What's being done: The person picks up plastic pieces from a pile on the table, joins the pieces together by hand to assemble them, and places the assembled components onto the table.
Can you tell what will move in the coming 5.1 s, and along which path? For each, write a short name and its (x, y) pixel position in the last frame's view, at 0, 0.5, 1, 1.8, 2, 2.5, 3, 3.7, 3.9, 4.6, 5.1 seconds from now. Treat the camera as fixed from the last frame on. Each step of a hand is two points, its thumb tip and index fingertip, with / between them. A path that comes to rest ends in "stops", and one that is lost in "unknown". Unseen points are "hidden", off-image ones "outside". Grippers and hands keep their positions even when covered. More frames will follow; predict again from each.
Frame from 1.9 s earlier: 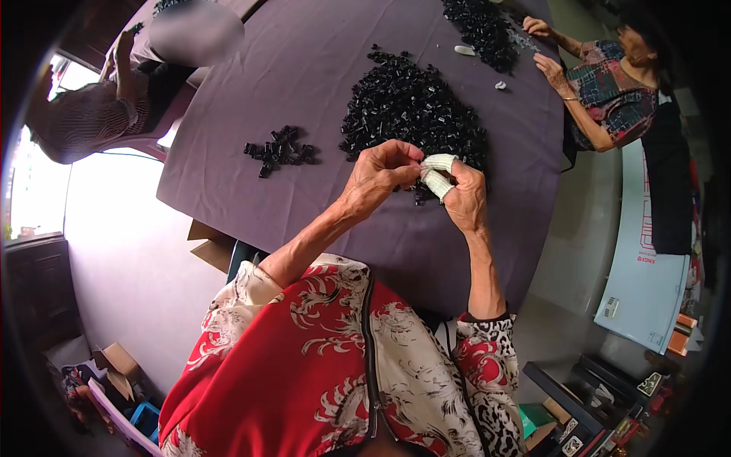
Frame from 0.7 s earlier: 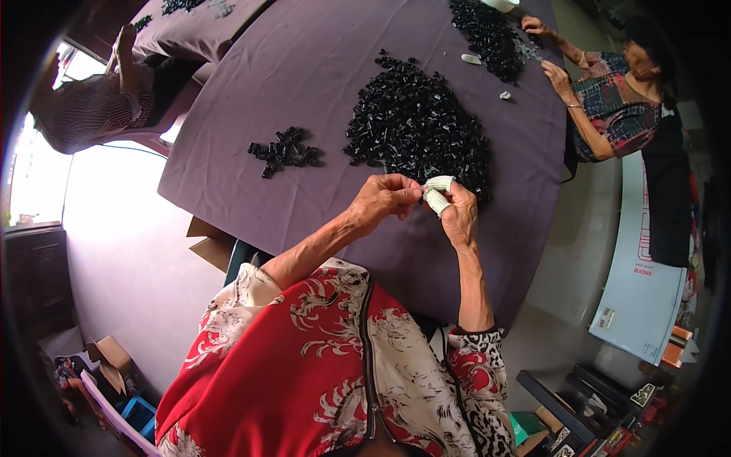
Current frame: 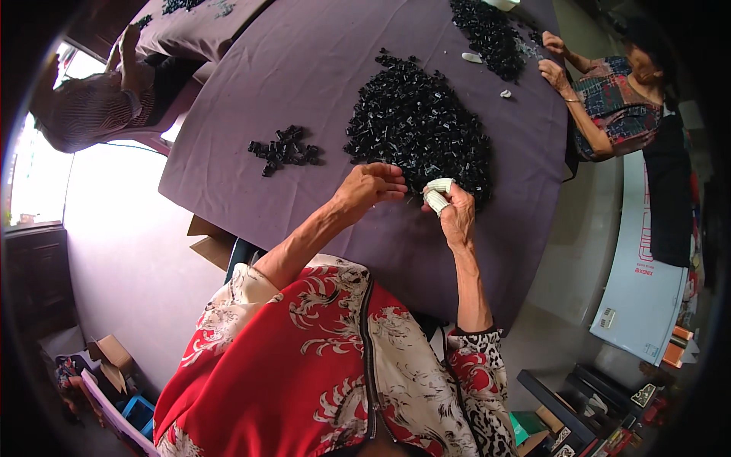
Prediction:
black plastic clip: hidden hidden hidden hidden hidden hidden hidden hidden (390, 183) (414, 177) (428, 179)
small grey insert: (405, 186) (408, 181) (408, 185) (411, 188) (411, 186) (409, 184) (410, 182) (400, 162) (393, 159) (410, 178) (417, 176)
left hand: (394, 181)/(399, 173) (391, 170)/(400, 174) (396, 183)/(401, 182) (406, 191)/(409, 191) (408, 190)/(409, 185) (403, 183)/(402, 173) (406, 192)/(409, 171) (394, 167)/(397, 157) (388, 163)/(391, 156) (406, 179)/(409, 175) (411, 180)/(413, 175)
right hand: (433, 193)/(426, 187) (420, 189)/(416, 182) (421, 190)/(419, 182) (419, 188)/(415, 182) (422, 185)/(418, 179) (419, 188)/(416, 180) (423, 187)/(418, 179) (418, 179)/(416, 172) (390, 193)/(390, 187) (420, 186)/(420, 173) (435, 176)/(431, 165)

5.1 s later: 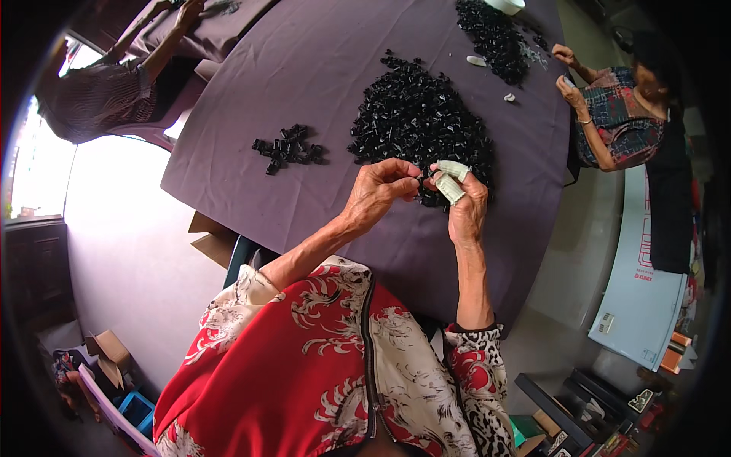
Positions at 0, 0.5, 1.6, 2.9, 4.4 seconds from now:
black plastic clip: (432, 181) (430, 178) (420, 197) (423, 234) (308, 163)
left hand: (415, 181)/(417, 176) (423, 181)/(424, 176) (415, 191)/(415, 186) (417, 236)/(416, 240) (382, 192)/(379, 186)
right hand: (439, 178)/(435, 166) (435, 176)/(429, 167) (427, 203)/(427, 195) (404, 240)/(426, 236) (414, 201)/(412, 195)

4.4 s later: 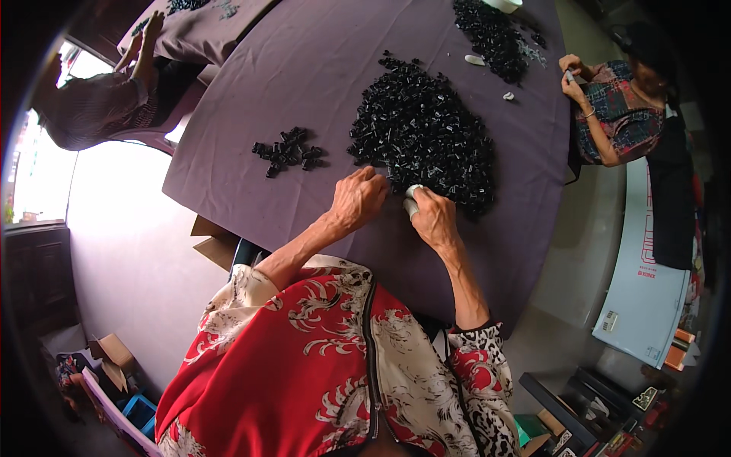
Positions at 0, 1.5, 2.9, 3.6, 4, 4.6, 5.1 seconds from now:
small grey insert: hidden hidden (414, 191) (420, 203) (415, 205) (409, 210) (411, 211)
left hand: (383, 192)/(380, 186) (362, 167)/(360, 161) (408, 189)/(412, 188) (415, 208)/(417, 204) (409, 209)/(414, 204) (400, 214)/(402, 211) (402, 217)/(403, 213)
right hand: (416, 201)/(414, 195) (420, 201)/(414, 196) (426, 194)/(428, 187) (434, 205)/(436, 199) (430, 209)/(429, 203) (448, 201)/(447, 193) (451, 198)/(455, 189)

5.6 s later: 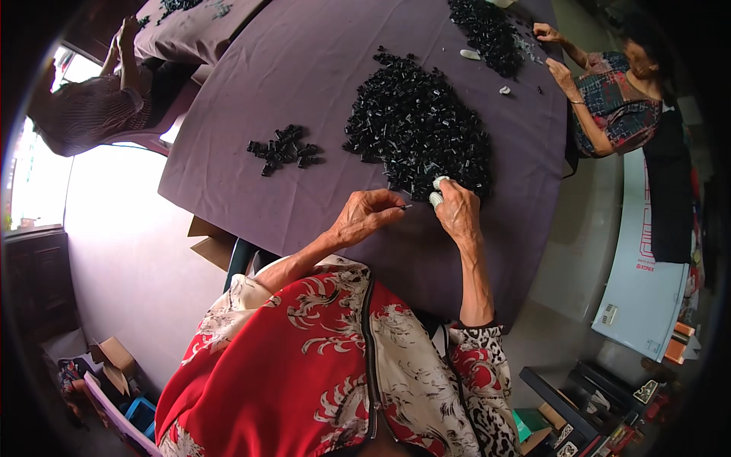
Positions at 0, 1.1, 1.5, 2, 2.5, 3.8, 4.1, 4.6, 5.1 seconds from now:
small grey insert: (408, 207) (423, 179) (428, 180) (434, 182) (436, 182) hidden hidden hidden hidden
black plastic clip: (435, 190) (429, 179) (448, 176) (440, 179) (442, 180) (428, 198) (421, 210) (418, 225) (421, 228)
left hand: (399, 213)/(400, 208) (419, 183)/(420, 183) (422, 182)/(423, 182) (432, 189)/(430, 187) (431, 188)/(431, 188) (422, 191)/(424, 197) (416, 201)/(417, 208) (416, 221)/(416, 227) (417, 228)/(418, 231)
right hand: (437, 193)/(442, 188) (438, 188)/(434, 175) (451, 178)/(451, 167) (451, 175)/(449, 166) (453, 176)/(451, 168) (434, 204)/(437, 197) (423, 211)/(427, 207) (423, 229)/(424, 224) (411, 230)/(427, 228)

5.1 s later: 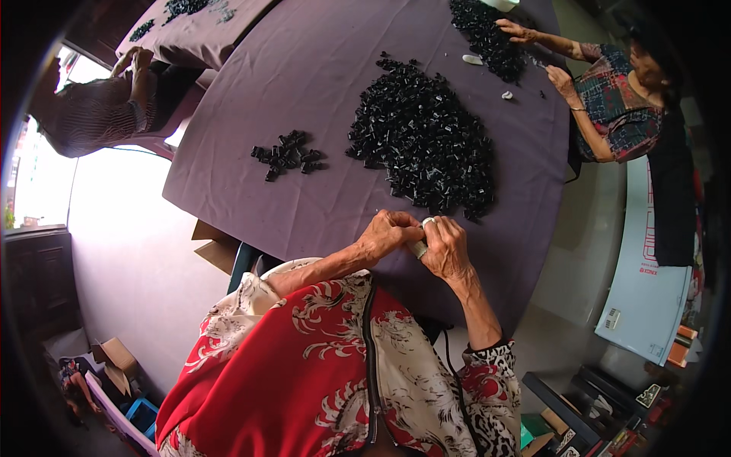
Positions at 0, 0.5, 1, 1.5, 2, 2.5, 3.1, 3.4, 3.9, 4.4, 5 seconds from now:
black plastic clip: (423, 234) (350, 180) (327, 167) stops
small grey insert: hidden hidden hidden hidden hidden hidden hidden hidden (411, 181) (420, 187) (408, 208)
left hand: (418, 234)/(419, 236) (348, 186)/(348, 178) (364, 185)/(362, 180) (402, 212)/(402, 218) (383, 213)/(391, 199) (383, 202)/(388, 186) (391, 196)/(393, 189) (391, 196)/(391, 192) (403, 177)/(408, 176) (410, 182)/(415, 178) (405, 210)/(407, 207)
right hand: (413, 235)/(428, 234) (417, 214)/(419, 208) (418, 199)/(416, 201) (415, 218)/(414, 210) (441, 219)/(437, 214) (441, 219)/(439, 211) (441, 217)/(438, 211) (441, 217)/(437, 211) (443, 197)/(439, 186) (433, 195)/(432, 183) (419, 207)/(417, 197)

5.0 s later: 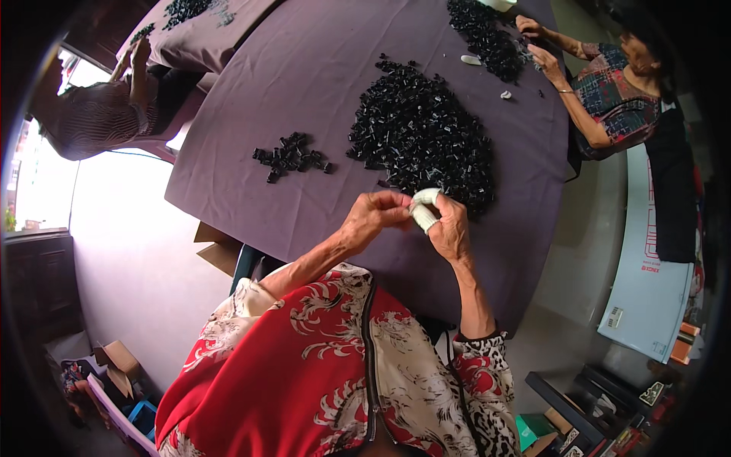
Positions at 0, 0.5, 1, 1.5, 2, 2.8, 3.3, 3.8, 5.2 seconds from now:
small grey insert: (410, 208) (379, 213) (382, 208) (388, 197) (396, 185) (392, 197) (392, 196) hidden (425, 167)
black plastic clip: hidden hidden hidden hidden hidden hidden hidden (417, 160) (432, 175)
left hand: (407, 209)/(409, 207) (375, 219)/(377, 216) (379, 212)/(381, 209) unknown
right hand: (421, 206)/(419, 196) (426, 195)/(424, 188) (410, 193)/(408, 191) (399, 191)/(403, 192) (425, 182)/(417, 181) (420, 184)/(419, 180) (420, 187)/(421, 178) (419, 166)/(423, 159) (437, 184)/(438, 173)

